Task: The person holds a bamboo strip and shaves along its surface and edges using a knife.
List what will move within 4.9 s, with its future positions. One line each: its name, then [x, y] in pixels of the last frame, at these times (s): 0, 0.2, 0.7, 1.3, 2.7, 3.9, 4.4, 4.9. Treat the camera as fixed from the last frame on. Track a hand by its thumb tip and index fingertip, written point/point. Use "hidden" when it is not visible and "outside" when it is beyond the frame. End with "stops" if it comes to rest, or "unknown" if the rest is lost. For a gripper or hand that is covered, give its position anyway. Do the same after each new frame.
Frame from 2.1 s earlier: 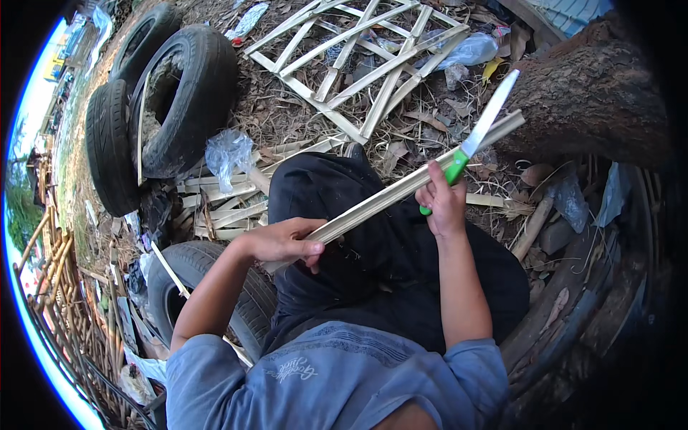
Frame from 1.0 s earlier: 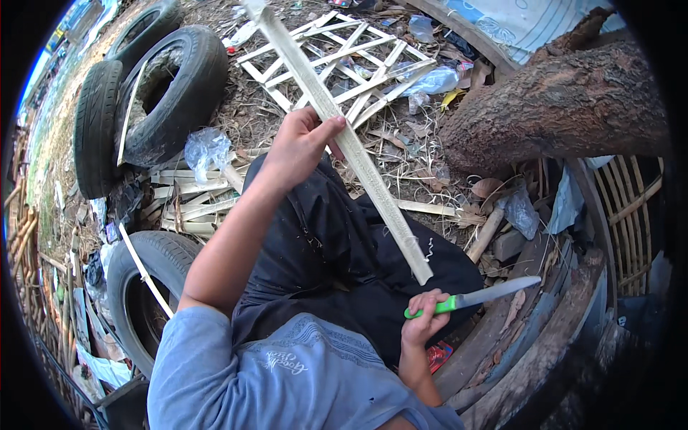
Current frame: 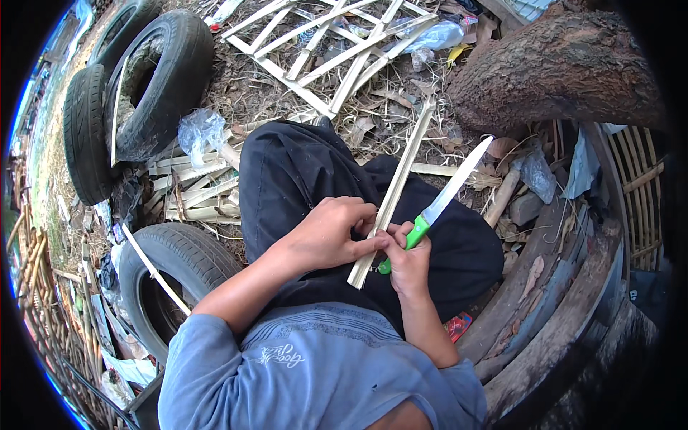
pale bamboo strip: [394, 191] [408, 186] [420, 196] [404, 177] [475, 253] [491, 234] [509, 238] [494, 252]
green-handled knife: [432, 212] [435, 220] [456, 242] [387, 223] [504, 278] [492, 251] [448, 259] [464, 258]
left hand: [385, 244]/[361, 229] [379, 237]/[366, 234] [384, 255]/[356, 260] [362, 257]/[361, 264] [396, 255]/[399, 255] [417, 263]/[399, 267] [443, 285]/[444, 277] [427, 293]/[419, 282]
right hand: [379, 233]/[401, 247] [380, 239]/[400, 254] [398, 248]/[410, 265] [398, 257]/[401, 263] [464, 251]/[468, 270] [450, 244]/[457, 259] [454, 279]/[460, 291] [465, 277]/[471, 289]

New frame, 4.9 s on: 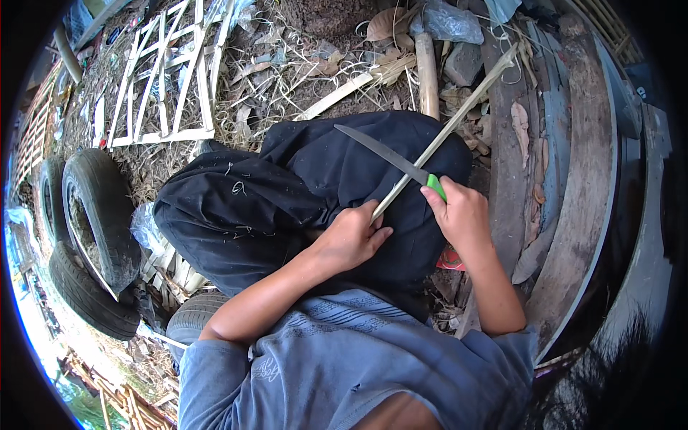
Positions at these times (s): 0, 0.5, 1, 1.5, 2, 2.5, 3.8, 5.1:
pale bamboo strip: [441, 139] [381, 177] [422, 161] [440, 166] [435, 159] [441, 155] [443, 154] [424, 151]
green-handled knife: [409, 169] [409, 161] [399, 182] [397, 180] [410, 166] [418, 163] [418, 176] [497, 113]
left hand: [391, 233]/[373, 227] [318, 280]/[301, 277] [364, 277]/[338, 266] [368, 277]/[343, 264] [366, 260]/[344, 253] [379, 238]/[359, 244] [358, 228]/[350, 228] [357, 226]/[348, 234]
right hand: [422, 189]/[443, 195] [420, 183]/[440, 194] [417, 202]/[446, 204] [414, 202]/[442, 202] [427, 186]/[456, 188] [432, 181]/[454, 183] [429, 193]/[455, 194] [492, 120]/[497, 133]

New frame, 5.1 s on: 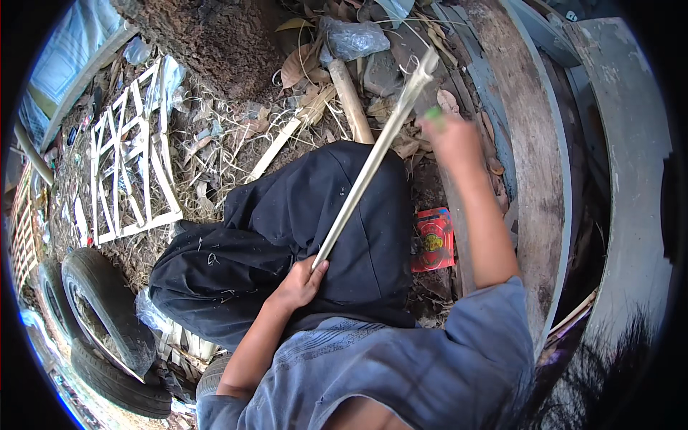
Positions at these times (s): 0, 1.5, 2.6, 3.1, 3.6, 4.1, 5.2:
pale bamboo strip: [368, 172] [359, 149] [365, 153] [365, 155] [361, 156] [357, 153] [372, 153]
green-handled knife: [424, 111] [406, 95] [404, 86] [407, 103] [436, 131] [424, 102] [445, 118]
left hand: [328, 261]/[322, 270] [324, 250]/[312, 269] [324, 253]/[312, 270] [318, 254]/[306, 272] [319, 250]/[307, 269] [317, 253]/[308, 269] [305, 260]/[281, 233]
right hand: [419, 119]/[432, 128] [413, 112]/[435, 119] [409, 107]/[430, 106] [414, 124]/[432, 128] [447, 156]/[457, 156] [407, 116]/[408, 116] [390, 123]/[404, 124]

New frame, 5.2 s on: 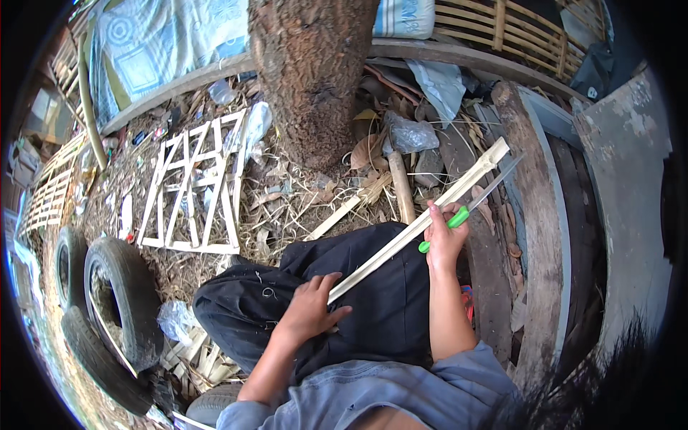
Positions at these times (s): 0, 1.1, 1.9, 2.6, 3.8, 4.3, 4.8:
pale bamboo strip: [417, 228] [398, 238] [402, 244] [386, 240] [417, 226] [432, 237] [401, 249]
green-handled knife: [473, 204] [456, 206] [465, 206] [417, 239] [437, 249] [406, 259] [423, 247]
left hand: [352, 304]/[336, 280] [360, 394]/[392, 397] outside [349, 409]/[397, 378] [390, 301]/[366, 303] [388, 287]/[378, 297] [348, 307]/[341, 312]
right hand: [433, 206]/[443, 208] [425, 200]/[439, 202] [439, 197]/[447, 198] [418, 201]/[433, 202] [435, 263]/[440, 270] [412, 271]/[431, 274] [426, 260]/[436, 267]

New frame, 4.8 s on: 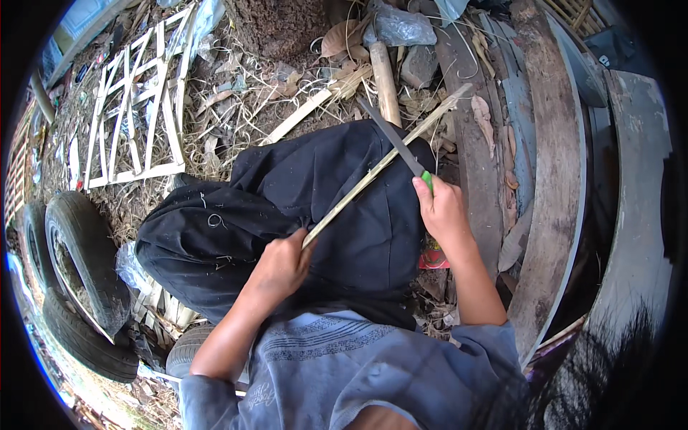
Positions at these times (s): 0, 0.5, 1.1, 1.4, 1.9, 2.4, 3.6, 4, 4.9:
pale bamboo strip: [384, 163] [399, 166] [378, 191] [379, 188] [322, 218] [344, 219] [402, 179] [395, 186] [395, 181]
green-handled knife: [412, 162] [376, 187] [378, 195] [380, 183] [393, 178] [412, 161] [434, 168] [448, 162] [439, 166]
left hand: [315, 238]/[306, 242] [342, 236]/[330, 252] [344, 243]/[328, 265] [345, 240]/[328, 262] [262, 299]/[252, 315] [281, 295]/[267, 312] [324, 243]/[314, 244] [308, 245]/[301, 244] [310, 242]/[304, 241]
right hand: [415, 180]/[425, 190] [386, 199]/[412, 205] [383, 212]/[410, 214] [388, 200]/[414, 205] [392, 195]/[412, 205] [410, 184]/[434, 199] [434, 195]/[434, 206] [448, 189]/[444, 200] [444, 193]/[438, 203]

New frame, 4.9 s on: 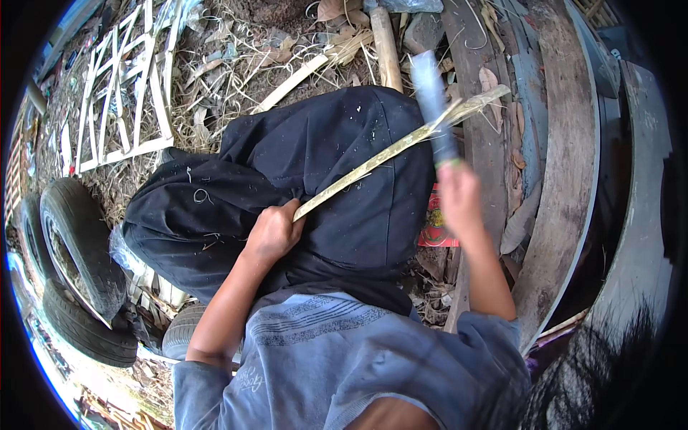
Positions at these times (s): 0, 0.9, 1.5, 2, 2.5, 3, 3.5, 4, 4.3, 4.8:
pale bamboo strip: [393, 152] [394, 152] [397, 155] [396, 155] [387, 157] [382, 156] [380, 153] [388, 154] [387, 153] [328, 88]
green-handled knife: [442, 137] [464, 126] [397, 161] [384, 180] [404, 160] [396, 162] [405, 154] [355, 201] [362, 190] [347, 123]
left hand: [303, 216]/[296, 215] [302, 217]/[295, 217] [304, 216]/[297, 216] [308, 215]/[300, 215] [296, 229]/[285, 224] [297, 223]/[287, 223] [300, 230]/[295, 238] [320, 242]/[310, 244] [327, 258]/[319, 250] [324, 230]/[333, 199]
right hand: [446, 166]/[440, 176] [453, 162]/[445, 178] [406, 191]/[413, 196] [396, 203]/[402, 214] [402, 192]/[407, 205] [398, 192]/[397, 209] [405, 187]/[407, 202] [367, 223]/[379, 232] [371, 220]/[376, 229] [312, 190]/[332, 186]

